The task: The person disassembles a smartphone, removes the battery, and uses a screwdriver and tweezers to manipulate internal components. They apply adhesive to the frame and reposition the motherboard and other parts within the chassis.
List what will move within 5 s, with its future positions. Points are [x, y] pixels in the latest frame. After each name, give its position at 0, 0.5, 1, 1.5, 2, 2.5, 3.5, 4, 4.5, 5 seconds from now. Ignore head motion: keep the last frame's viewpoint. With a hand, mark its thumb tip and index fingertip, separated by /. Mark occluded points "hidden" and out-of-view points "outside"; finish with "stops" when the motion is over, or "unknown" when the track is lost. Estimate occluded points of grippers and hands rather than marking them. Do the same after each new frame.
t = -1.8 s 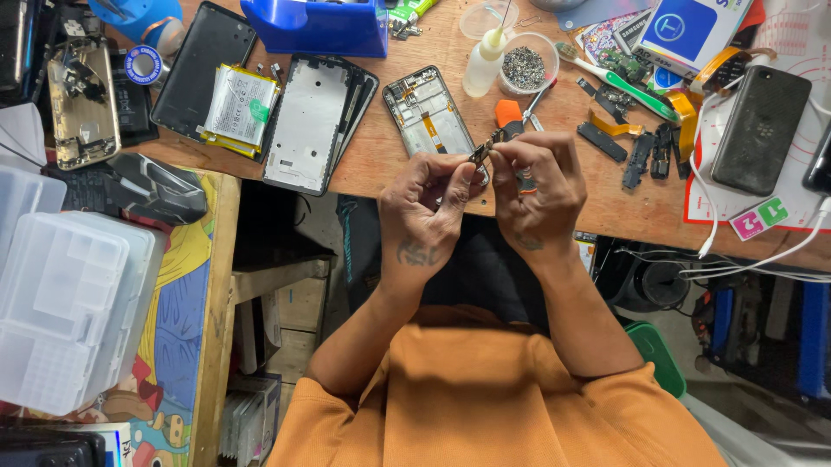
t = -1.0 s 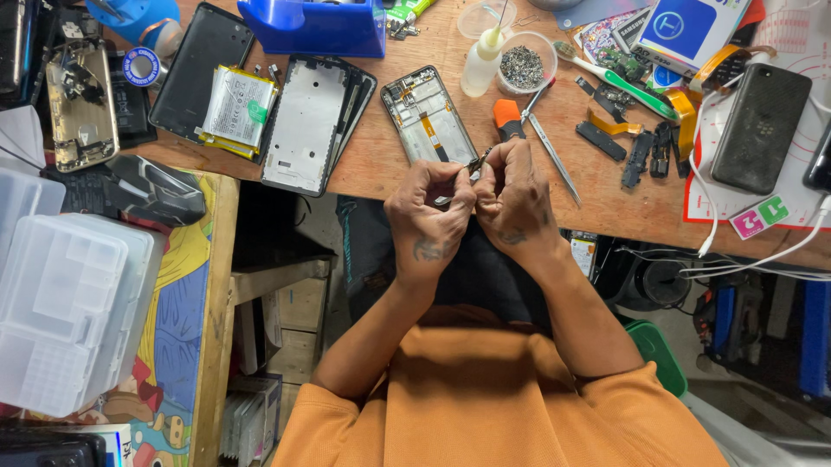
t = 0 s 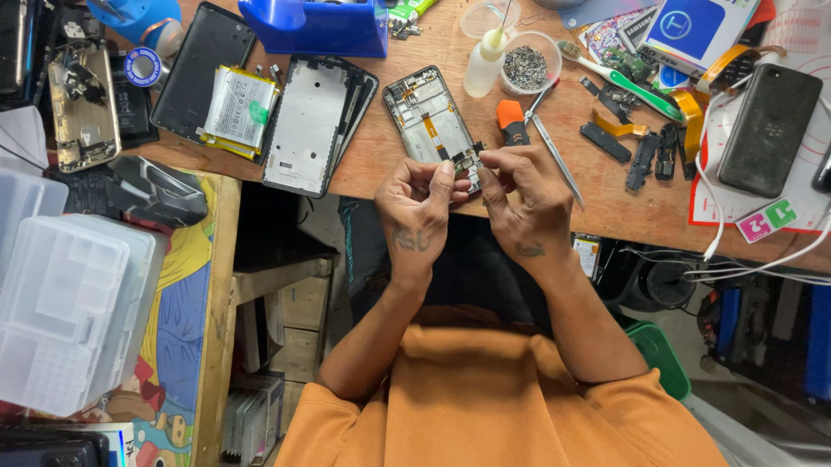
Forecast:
small green circuit board: [467, 163] [468, 165] [475, 169] [471, 176] [470, 181] [466, 185] [463, 179] [469, 185] [460, 177] [461, 188]
left hand: [448, 162]/[447, 171] [456, 172]/[455, 178] [470, 185]/[469, 182] [455, 180]/[454, 185] [458, 183]/[448, 191] [451, 181]/[443, 193] [462, 189]/[460, 200] [456, 187]/[455, 195] [461, 188]/[456, 197] [453, 189]/[450, 199]
right hand: [479, 170]/[485, 153] [473, 178]/[478, 163] [475, 179]/[489, 173] [494, 180]/[492, 178] [530, 171]/[533, 171] [485, 188]/[487, 175] [470, 193]/[480, 187] [485, 182]/[488, 179] [470, 190]/[471, 175] [471, 191]/[480, 184]

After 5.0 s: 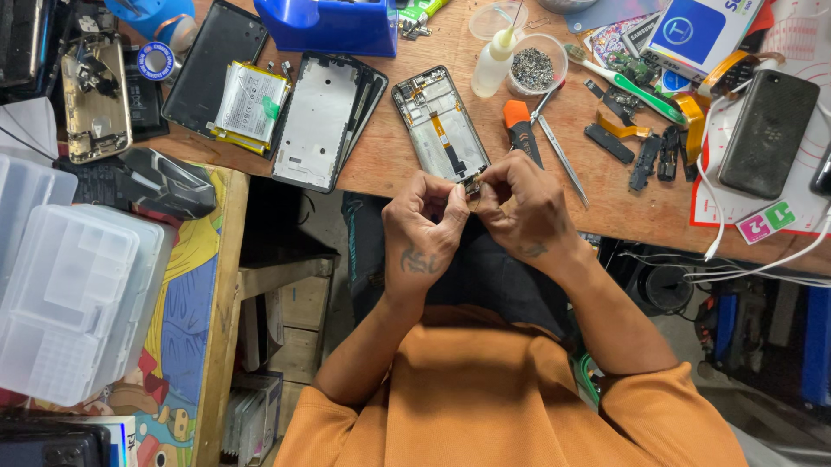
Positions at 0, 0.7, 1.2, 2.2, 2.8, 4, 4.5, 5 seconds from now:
small green circuit board: [470, 185] [465, 178] [468, 188] [457, 177] [480, 184] [639, 93] [653, 96] [653, 96]
left hand: [462, 185]/[458, 195] [464, 188]/[455, 199] [461, 186]/[455, 198] [437, 167]/[437, 184] [457, 177]/[456, 179] [438, 162]/[439, 144] [413, 167]/[401, 137] [429, 154]/[404, 128]
right hand: [479, 188]/[489, 182] [476, 188]/[478, 178] [473, 191]/[486, 185] [482, 232]/[501, 235] [510, 199]/[507, 194] [672, 103]/[684, 103] [596, 134]/[618, 111] [454, 196]/[474, 151]

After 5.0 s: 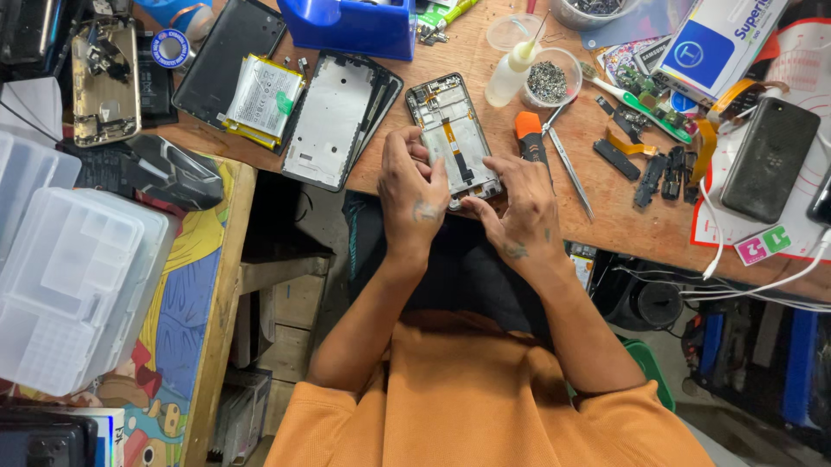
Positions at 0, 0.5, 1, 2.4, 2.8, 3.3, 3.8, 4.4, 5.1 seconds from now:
smartphone midframe chassis: [453, 140] [451, 140] [447, 131] [436, 138] [429, 141] [434, 144] stops
left hand: [440, 158]/[418, 131] [439, 158]/[424, 127] [438, 162]/[428, 138] [426, 149]/[427, 141] stops
right hand: [464, 201]/[488, 157] [466, 202]/[490, 151] [467, 191]/[493, 127] [468, 158]/[474, 118] [438, 130]/[433, 122] [456, 137]/[455, 133] [471, 148]/[480, 144] [475, 149]/[481, 152] [474, 145]/[476, 141]

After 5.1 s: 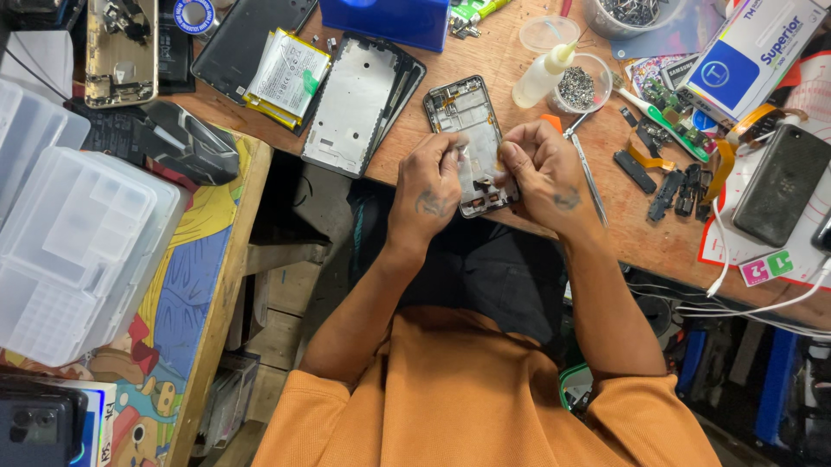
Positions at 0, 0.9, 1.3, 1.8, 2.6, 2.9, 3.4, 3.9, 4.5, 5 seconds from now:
smartphone midframe chassis: [471, 145] [451, 120] [407, 127] [404, 149] [398, 162] [402, 170] [448, 178] [473, 168] [470, 171] [471, 164]
phone display panel with silver back: hidden [482, 136] [474, 138] [469, 139] [465, 149] [524, 160] [638, 253] [724, 382] [641, 417] hidden
left hand: [454, 145]/[463, 134] [414, 134]/[432, 117] [384, 131]/[402, 132] [371, 194]/[401, 136] [365, 211]/[394, 137] [378, 202]/[401, 146] [443, 178]/[457, 155] [464, 167]/[479, 147] [464, 189]/[474, 143] [462, 164]/[469, 143]
right hand: [505, 146]/[506, 142] [485, 210]/[514, 160] [481, 213]/[508, 170] [463, 209]/[501, 159] [487, 218]/[503, 185] [559, 205]/[569, 202] [691, 300]/[687, 295] [774, 407]/[775, 408] [716, 421]/[722, 428] outside

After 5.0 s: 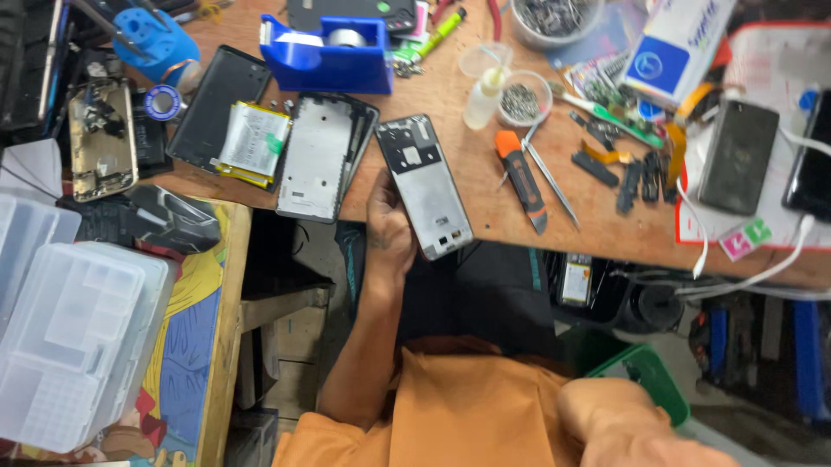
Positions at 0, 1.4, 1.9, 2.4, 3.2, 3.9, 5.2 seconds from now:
smartphone midframe chassis: [425, 185] [435, 172] [432, 172] [432, 175] [433, 180] [430, 184] [424, 177]
long metal tweezers: [552, 184] [585, 161] [521, 220] [512, 227] [510, 239] [523, 239] [524, 246]
left hand: [417, 187]/[418, 167] [436, 183]/[400, 150] [436, 186]/[389, 141] [446, 189]/[378, 152] [446, 195]/[396, 150] [449, 198]/[386, 153] [447, 201]/[400, 160]
right hand: outside/[487, 460] [594, 176]/[602, 165] [502, 211]/[519, 213] [493, 214]/[513, 219] [491, 221]/[509, 231] [506, 224]/[524, 231] [504, 231]/[522, 238]

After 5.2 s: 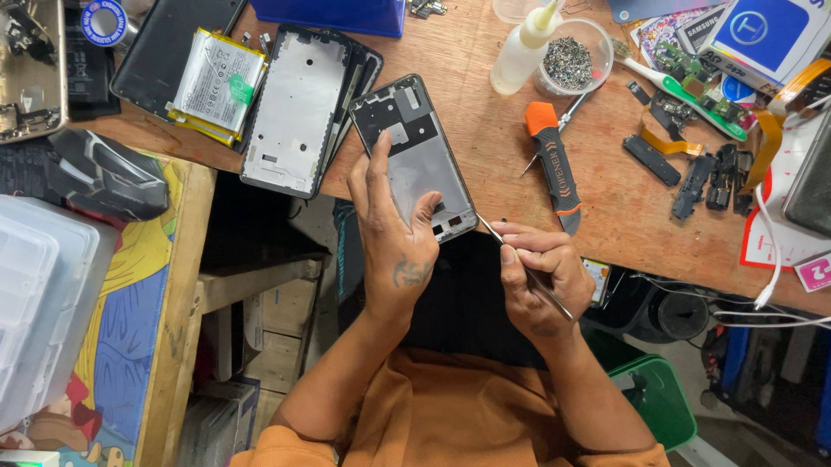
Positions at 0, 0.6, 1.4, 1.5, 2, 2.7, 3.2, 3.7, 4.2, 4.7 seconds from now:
smartphone midframe chassis: [413, 160] [416, 163] [435, 154] [435, 155] [439, 155] [438, 157] [441, 155] [462, 159] [452, 162] [457, 174]
long metal tweezers: [525, 267] [515, 271] [524, 273] [525, 273] [520, 276] [538, 276] [520, 269] [501, 263] [480, 256] [463, 257]
left hand: [438, 194]/[384, 133] [444, 196]/[380, 129] [442, 211]/[473, 169] [443, 215]/[479, 179] [436, 200]/[451, 168] [446, 247]/[399, 176] [434, 244]/[421, 219] [418, 229]/[399, 190] [449, 240]/[383, 191] [444, 247]/[382, 192]
right hand: [503, 244]/[524, 257] [491, 254]/[515, 265] [502, 256]/[523, 263] [503, 256]/[524, 262] [499, 259]/[520, 266] [513, 259]/[531, 266] [497, 258]/[514, 263] [476, 256]/[494, 250] [454, 250]/[467, 246] [440, 253]/[452, 249]

